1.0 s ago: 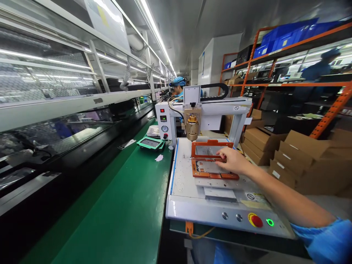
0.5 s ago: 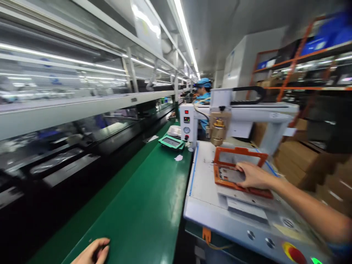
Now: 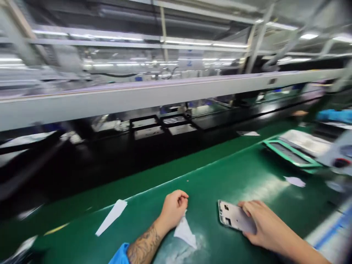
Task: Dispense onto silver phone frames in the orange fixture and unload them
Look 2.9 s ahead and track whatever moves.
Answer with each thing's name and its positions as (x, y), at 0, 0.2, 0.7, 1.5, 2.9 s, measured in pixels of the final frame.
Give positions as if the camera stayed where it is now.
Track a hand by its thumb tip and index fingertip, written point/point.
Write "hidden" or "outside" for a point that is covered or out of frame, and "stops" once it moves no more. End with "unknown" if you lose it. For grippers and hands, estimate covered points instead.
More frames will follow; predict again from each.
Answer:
silver phone frame: (231, 192) (198, 174) (194, 157) stops
silver phone frame: hidden (30, 200) (30, 200) (112, 172) (218, 226)
crumpled white cloth: (185, 232) (185, 232) (185, 232) (177, 231) (161, 241)
left hand: (185, 200)/(188, 200) (170, 216)/(175, 214) (115, 178)/(110, 173) (112, 178)/(93, 167) (184, 204)/(183, 201)

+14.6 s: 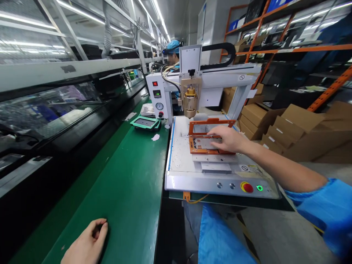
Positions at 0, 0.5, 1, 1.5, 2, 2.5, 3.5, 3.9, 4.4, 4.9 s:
silver phone frame: (206, 144) (206, 144) (203, 143) (147, 201) (143, 202) (121, 214) (124, 209) (80, 203) (70, 189) (77, 175)
left hand: (105, 222)/(104, 225) (105, 222)/(104, 226) (105, 222)/(105, 225) (104, 223)/(106, 223) (104, 223)/(107, 223) (76, 224)/(82, 220) (73, 226)/(77, 225) (71, 229)/(76, 226) (79, 223)/(84, 222) (84, 222)/(87, 221)
right hand: (209, 142)/(206, 134) (211, 151)/(201, 132) (211, 151)/(200, 131) (155, 189)/(137, 196) (149, 189)/(133, 198) (118, 224)/(122, 190) (146, 216)/(144, 187) (98, 205)/(98, 181) (94, 188)/(92, 178) (91, 189)/(93, 178)

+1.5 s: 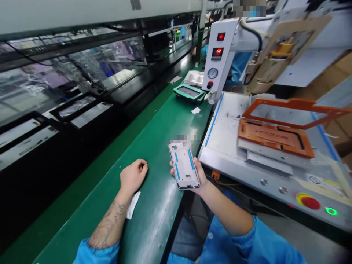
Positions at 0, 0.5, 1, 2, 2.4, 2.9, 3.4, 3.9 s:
silver phone frame: (184, 164) (168, 165) (148, 168) (154, 163) (128, 145) (124, 132) (130, 123) (130, 123)
left hand: (145, 164)/(146, 165) (145, 164)/(147, 165) (129, 156)/(132, 156) (128, 157)/(130, 157) (127, 158)/(129, 158) (131, 157)/(133, 157) (134, 157)/(135, 158) (131, 160)/(133, 159)
right hand: (195, 157)/(175, 157) (188, 155)/(171, 156) (159, 170)/(163, 147) (177, 174)/(180, 152) (142, 151)/(143, 133) (139, 137)/(139, 130) (137, 137)/(139, 129) (140, 138)/(138, 134)

